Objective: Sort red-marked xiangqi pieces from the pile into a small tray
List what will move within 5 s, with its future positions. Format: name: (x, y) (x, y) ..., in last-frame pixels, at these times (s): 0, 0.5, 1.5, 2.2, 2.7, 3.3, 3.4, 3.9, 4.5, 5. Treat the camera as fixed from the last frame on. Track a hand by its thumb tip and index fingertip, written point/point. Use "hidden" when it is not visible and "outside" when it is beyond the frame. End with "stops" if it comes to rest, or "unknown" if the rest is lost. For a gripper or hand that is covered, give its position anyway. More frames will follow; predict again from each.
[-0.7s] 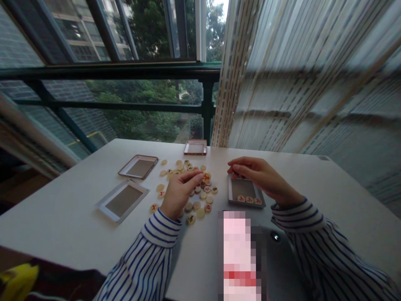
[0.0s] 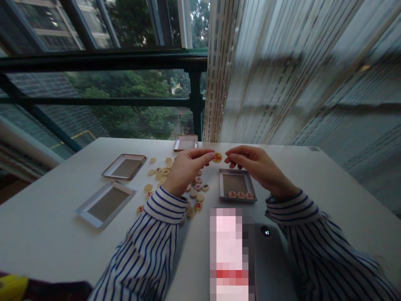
round wooden xiangqi piece, red character: (217, 157) (225, 155) (224, 158) (223, 161) (223, 160) (223, 159) (224, 160) (224, 163) (223, 164) (223, 167)
left hand: (215, 154)/(215, 153) (224, 150)/(225, 151) (223, 154)/(224, 154) (224, 156)/(224, 156) (223, 157)/(223, 155) (224, 157)/(223, 156) (224, 157)/(223, 156) (224, 158)/(223, 157) (223, 160)/(223, 158) (222, 163)/(223, 161)
right hand: (230, 156)/(225, 156) (230, 153)/(229, 153) (225, 159)/(225, 157) (226, 161)/(222, 158) (226, 160)/(224, 156) (225, 160)/(225, 157) (226, 161)/(225, 158) (225, 162)/(224, 160) (225, 166)/(222, 161) (224, 169)/(221, 165)

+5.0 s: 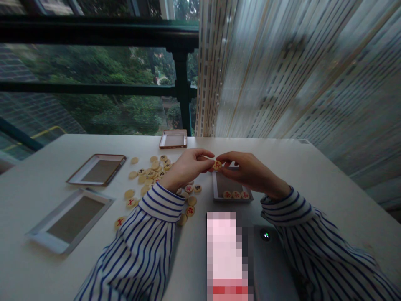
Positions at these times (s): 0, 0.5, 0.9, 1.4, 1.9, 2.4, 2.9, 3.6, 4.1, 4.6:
round wooden xiangqi piece, red character: (217, 166) (217, 170) (218, 173) (219, 182) (219, 187) hidden hidden hidden hidden hidden
left hand: (217, 161)/(216, 158) (216, 167)/(217, 162) (215, 169)/(215, 164) (211, 170)/(212, 165) (210, 172)/(212, 167) stops
right hand: (219, 168)/(214, 164) (218, 173)/(216, 170) (219, 176)/(218, 175) (221, 184)/(222, 184) (222, 190)/(221, 189) (221, 192)/(221, 193) (220, 193)/(223, 193) (223, 187)/(225, 192) (222, 188)/(224, 192) (220, 191)/(224, 193)

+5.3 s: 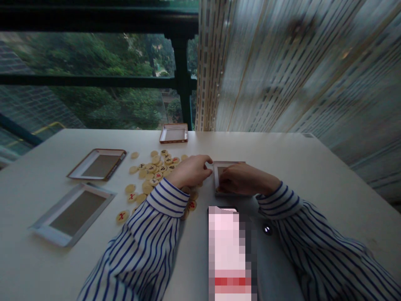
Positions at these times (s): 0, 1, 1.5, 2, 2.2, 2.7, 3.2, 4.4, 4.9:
left hand: (212, 170)/(212, 165) (211, 168)/(212, 162) (207, 161)/(208, 156) (203, 151)/(203, 147) (203, 147)/(203, 144) (201, 148)/(200, 148) (171, 172)/(173, 170) (152, 187)/(154, 181) (153, 188)/(157, 183)
right hand: (222, 187)/(225, 188) (231, 173)/(232, 177) (233, 159)/(232, 164) (228, 155)/(224, 151) (227, 156)/(220, 146) (221, 163)/(214, 154) (213, 172)/(207, 166) (178, 205)/(181, 204) (176, 206)/(180, 204)

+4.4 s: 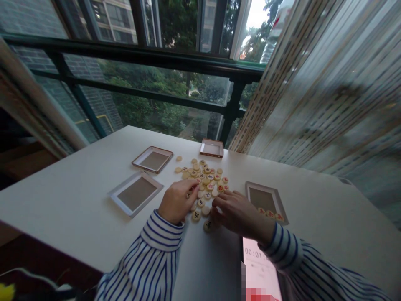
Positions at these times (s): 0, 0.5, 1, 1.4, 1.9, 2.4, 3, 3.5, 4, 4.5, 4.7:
round wooden xiangqi piece, red character: hidden hidden (215, 203) (215, 194) (215, 195) (216, 197) (214, 198) (211, 202) hidden hidden hidden
left hand: (198, 188)/(200, 184) (199, 190)/(201, 186) (201, 189)/(203, 186) (210, 198)/(211, 187) (215, 202)/(215, 193) (212, 202)/(216, 194) (207, 196)/(210, 185) (204, 192)/(205, 185) (204, 191)/(205, 185) (204, 194)/(206, 188) (205, 195)/(207, 190)
right hand: (216, 211)/(217, 210) (212, 212)/(215, 211) (214, 206)/(214, 205) (217, 192)/(217, 193) (217, 192)/(217, 194) (217, 192)/(216, 196) (216, 198)/(213, 196) (214, 203)/(209, 204) (214, 208)/(210, 204) (213, 204)/(214, 206) (214, 205)/(214, 207)

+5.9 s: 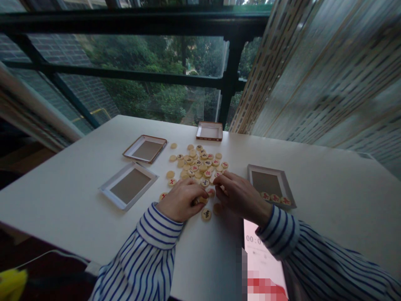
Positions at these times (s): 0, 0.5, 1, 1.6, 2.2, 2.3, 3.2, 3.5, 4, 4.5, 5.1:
round wooden xiangqi piece, red character: (203, 200) (204, 192) (202, 181) (201, 180) (205, 184) (205, 185) (206, 185) (207, 183) (231, 171) (262, 160) (264, 155)
left hand: (201, 204)/(208, 199) (204, 195)/(208, 189) (202, 184)/(202, 176) (199, 178)/(200, 173) (203, 182)/(205, 181) (204, 183)/(204, 183) (206, 184)/(204, 180) (209, 183)/(205, 178) (233, 172)/(228, 166) (268, 159)/(261, 155) (268, 154)/(264, 153)
right hand: (218, 188)/(215, 187) (218, 187)/(215, 186) (219, 185)/(216, 185) (218, 185)/(214, 184) (214, 188)/(209, 181) (213, 189)/(207, 183) (217, 179)/(215, 187) (238, 170)/(232, 173) (259, 169)/(252, 172) (274, 160)/(266, 163) (274, 154)/(268, 155)

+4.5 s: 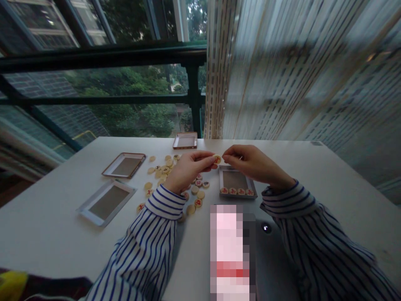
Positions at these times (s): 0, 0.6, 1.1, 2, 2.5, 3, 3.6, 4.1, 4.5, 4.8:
left hand: (218, 158)/(217, 156) (223, 154)/(222, 153) (224, 157)/(225, 155) (221, 155)/(220, 153) stops
right hand: (224, 158)/(222, 162) (228, 154)/(226, 155) (224, 155)/(224, 156) (222, 156)/(223, 155) (223, 156)/(223, 156) (224, 156)/(224, 155) (223, 154)/(225, 152) (223, 155)/(223, 153) (224, 158)/(221, 154) (224, 162)/(221, 156)

